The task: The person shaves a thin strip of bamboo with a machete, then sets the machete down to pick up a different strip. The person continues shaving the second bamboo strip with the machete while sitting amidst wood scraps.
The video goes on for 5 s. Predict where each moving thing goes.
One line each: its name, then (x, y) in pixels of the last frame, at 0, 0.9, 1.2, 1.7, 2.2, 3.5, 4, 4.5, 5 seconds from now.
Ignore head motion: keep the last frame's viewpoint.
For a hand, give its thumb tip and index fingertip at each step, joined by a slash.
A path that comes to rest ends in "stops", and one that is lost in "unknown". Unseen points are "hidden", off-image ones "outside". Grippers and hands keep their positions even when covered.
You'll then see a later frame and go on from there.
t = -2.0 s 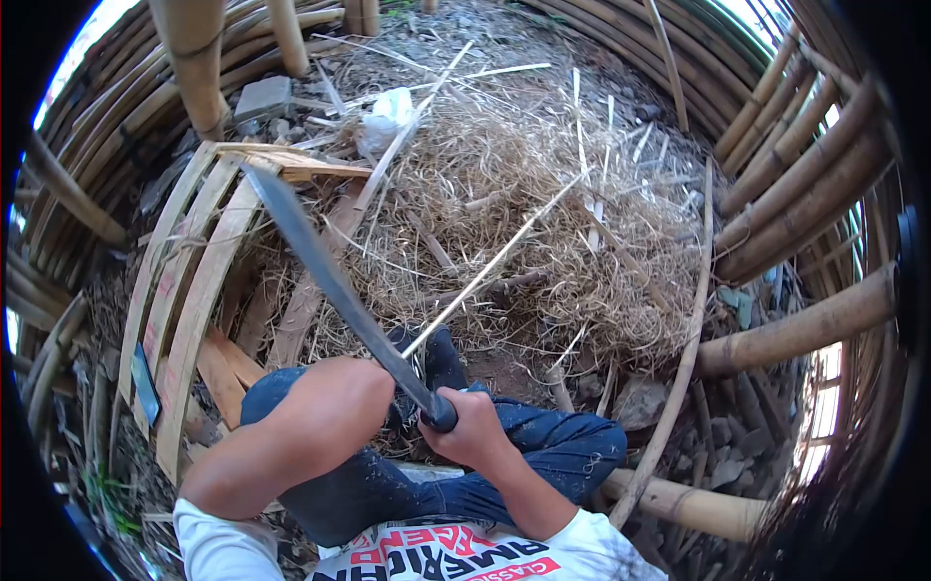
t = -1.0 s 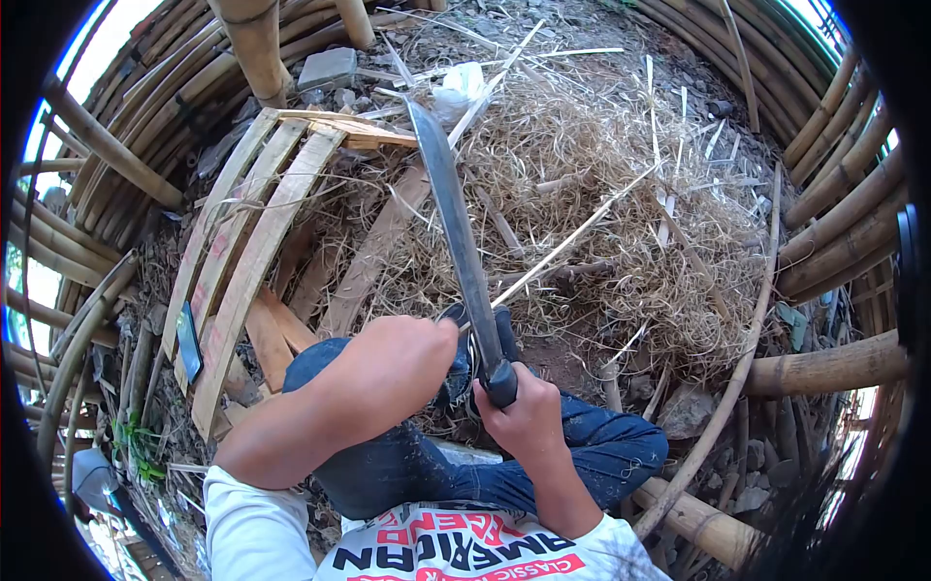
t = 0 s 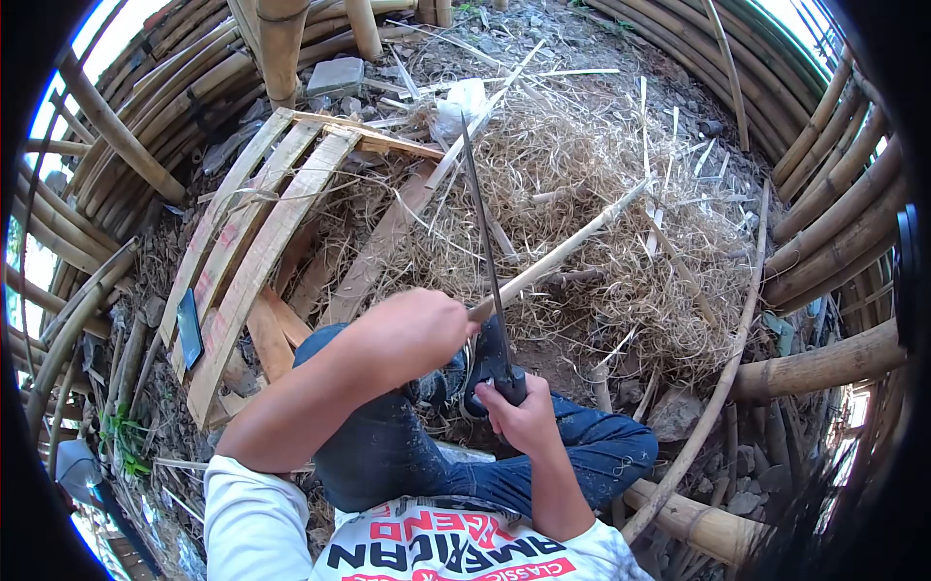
machete with black handle: (489, 264) (506, 274) (482, 259) (503, 262) (493, 269) (475, 345) (435, 372) (495, 333) (416, 382)
thin bamboo strip: (559, 254) (534, 244) (495, 241) (496, 249) (531, 256) (529, 342) (510, 351) (491, 356) (505, 359)
left hand: (480, 332)/(441, 334) (439, 317)/(436, 311) (414, 310)/(420, 294) (423, 312)/(420, 307) (441, 319)/(420, 297) (467, 429)/(460, 414) (450, 424)/(449, 393) (419, 429)/(417, 415) (442, 438)/(436, 415)
right hand: (475, 384)/(482, 395) (499, 371)/(517, 378) (490, 366)/(507, 373) (486, 375)/(502, 384) (480, 375)/(493, 382) (487, 445)/(503, 445) (512, 436)/(525, 429) (554, 412)/(563, 407) (494, 446)/(505, 438)

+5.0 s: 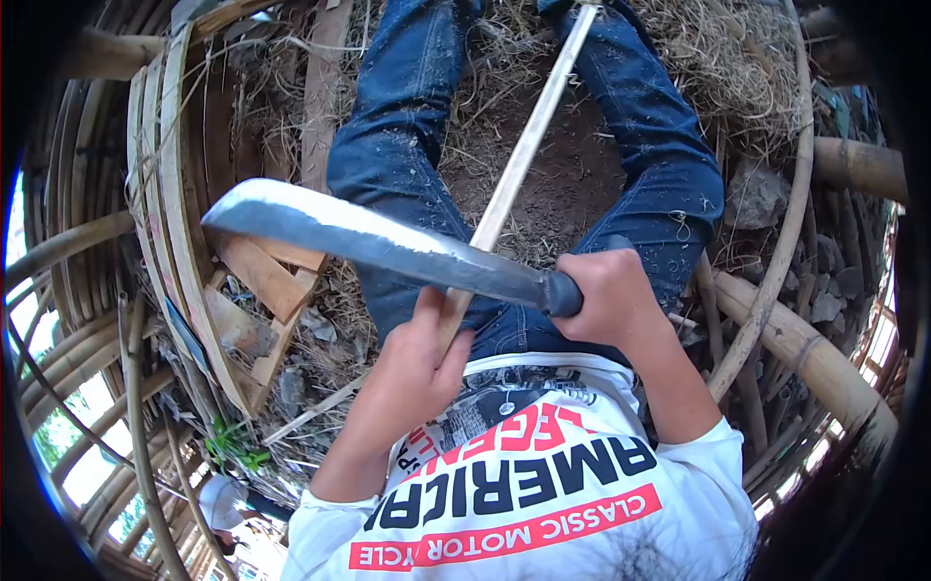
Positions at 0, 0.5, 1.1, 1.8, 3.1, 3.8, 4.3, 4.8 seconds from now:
machete with black handle: (407, 250) (422, 238) (408, 252) (464, 162) (391, 157) (409, 109) (448, 116) (394, 89)
thin bamboo strip: (518, 166) (531, 154) (545, 129) (508, 149) (557, 92) (563, 73) (546, 68) (552, 68)
left hand: (468, 327)/(448, 294) (454, 355)/(443, 331) (482, 343)/(449, 323) (424, 359)/(405, 345) (456, 366)/(425, 357) (444, 359)/(417, 353) (397, 379)/(378, 370) (432, 370)/(403, 359)
right hand: (551, 301)/(564, 284) (579, 273)/(585, 261) (559, 287)/(575, 274) (603, 241)/(612, 233) (549, 230)/(565, 213) (548, 210)/(560, 191) (585, 159)/(591, 143) (525, 205)/(533, 191)

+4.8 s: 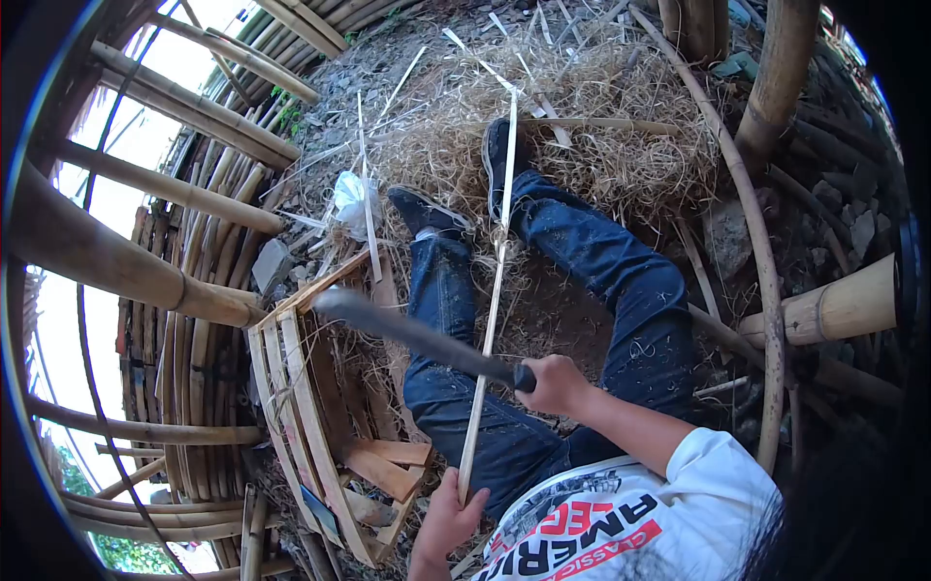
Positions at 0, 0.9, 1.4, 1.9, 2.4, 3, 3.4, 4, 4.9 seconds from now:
machete with black handle: (425, 340) (430, 340) (414, 492) (424, 454) (491, 304) (471, 295) (414, 387) (471, 232) (465, 398)
thin bamboo strip: (496, 293) (503, 298) (492, 292) (499, 304) (508, 299) (503, 287) (505, 278) (516, 271) (507, 306)
left hand: (487, 488)/(468, 484) (503, 491)/(485, 485) (469, 502)/(480, 488) (525, 472)/(507, 461) (531, 480)/(514, 468) (517, 458)/(499, 450) (514, 433)/(499, 411) (513, 443)/(488, 434) (530, 453)/(510, 435)
right hand: (522, 376)/(527, 366) (532, 373)/(540, 360) (511, 460)/(508, 448) (526, 450)/(536, 433) (589, 315)/(597, 304) (549, 357)/(560, 356) (488, 421)/(521, 414) (527, 266)/(563, 279) (535, 437)/(571, 429)

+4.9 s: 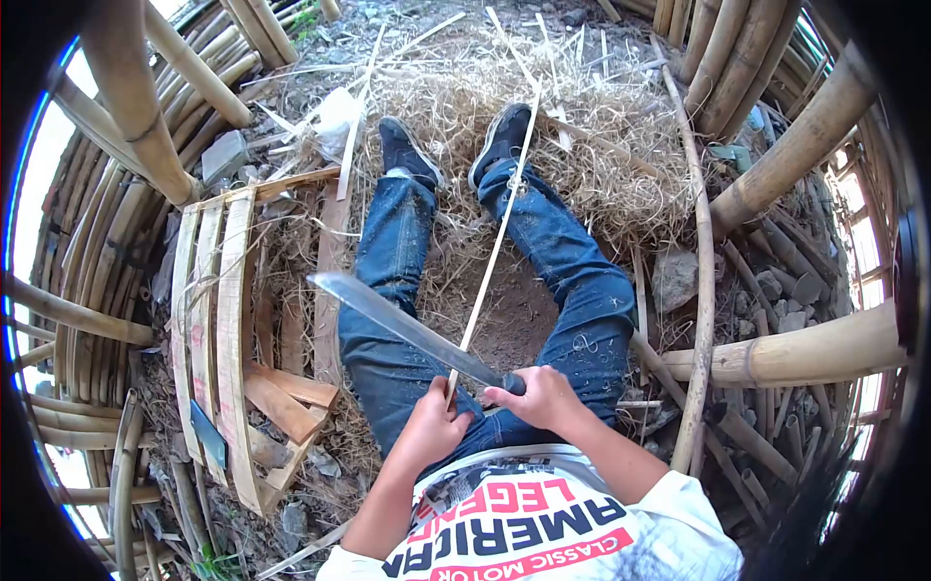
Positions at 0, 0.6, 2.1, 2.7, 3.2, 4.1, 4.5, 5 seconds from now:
machete with black handle: (419, 334) (490, 228) (455, 247) (504, 192) (464, 248) (392, 324) (472, 219) (447, 259)
thin bamboo strip: (495, 253) (484, 277) (498, 232) (496, 238) (495, 230) (481, 232) stops
left hand: (478, 407)/(459, 383) (466, 466)/(438, 449) (475, 405)/(450, 392) (467, 442)/(431, 421) (465, 406)/(428, 391) (437, 394)/(418, 382) (429, 397)/(416, 397) (439, 393)/(426, 392)
right hand: (487, 389)/(517, 393) (538, 283)/(569, 303) (521, 307)/(537, 303) (550, 261)/(556, 262) (509, 342)/(516, 338) (494, 363)/(496, 351) (548, 279)/(554, 277) (502, 344)/(505, 344)

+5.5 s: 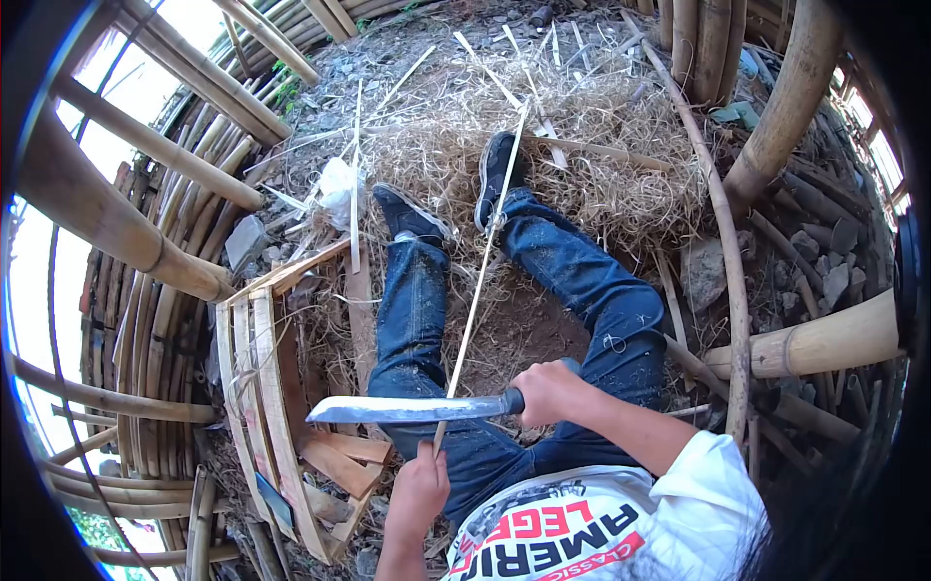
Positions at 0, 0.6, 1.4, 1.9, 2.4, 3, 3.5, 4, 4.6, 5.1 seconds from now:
machete with black handle: (422, 410) (469, 287) (471, 250) (403, 427) (432, 304) (466, 285) (480, 283) (432, 320) (404, 372) (405, 387)
thin bamboo strip: (480, 282) (476, 287) (488, 292) (476, 299) (469, 295) (467, 297) (474, 290) (483, 277) (469, 289) (476, 310)
left hand: (441, 451)/(431, 451) (432, 459)/(421, 462) (443, 472)/(431, 474) (430, 478)/(420, 476) (430, 468)/(420, 471) (421, 478)/(414, 479) (454, 474)/(434, 470) (472, 438)/(453, 431) (423, 449)/(423, 439) (445, 469)/(440, 456)
right hand: (528, 411)/(524, 398) (526, 359)/(530, 356) (542, 310)/(547, 303) (502, 416)/(496, 401) (500, 371)/(505, 361) (548, 316)/(548, 302) (494, 372)/(502, 366) (503, 404)/(505, 386) (476, 418)/(506, 406) (479, 424)/(511, 395)

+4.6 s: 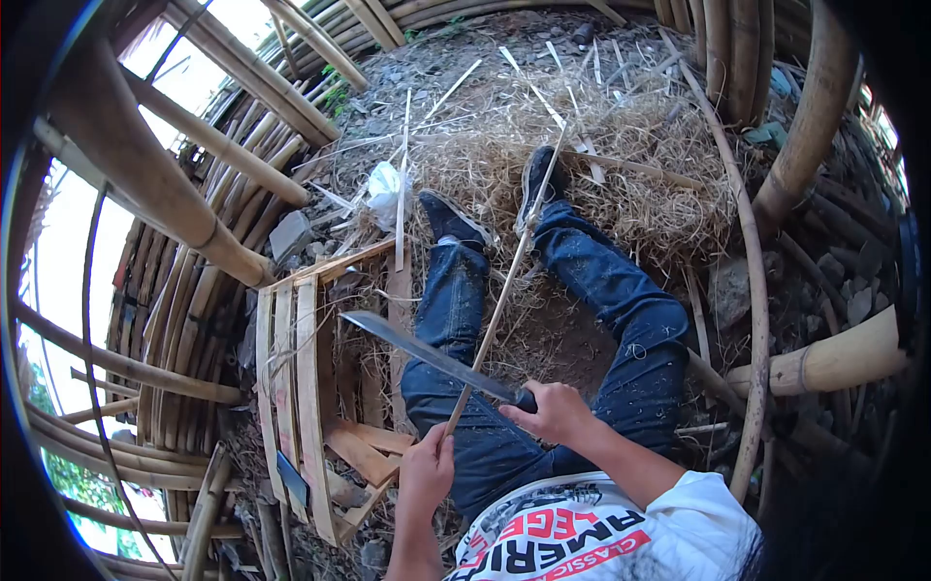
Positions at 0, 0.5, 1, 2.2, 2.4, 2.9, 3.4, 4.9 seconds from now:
machete with black handle: (439, 360) (439, 374) (465, 342) (485, 277) (512, 239) (479, 293) (499, 250) (459, 313)
thin bamboo strip: (506, 288) (511, 305) (504, 336) (502, 317) (506, 307) (506, 295) (519, 290) (504, 321)
left hand: (448, 435)/(450, 425) (468, 454)/(465, 442) (468, 477)/(467, 458) (462, 464)/(461, 444) (463, 459)/(461, 442) (458, 442)/(458, 424) (473, 448)/(472, 427) (464, 469)/(460, 450)
right hand: (502, 408)/(531, 401) (504, 413)/(537, 391) (525, 373)/(556, 349) (531, 300)/(571, 288) (551, 268)/(587, 266) (520, 343)/(543, 355) (538, 289)/(569, 301) (519, 339)/(558, 331)

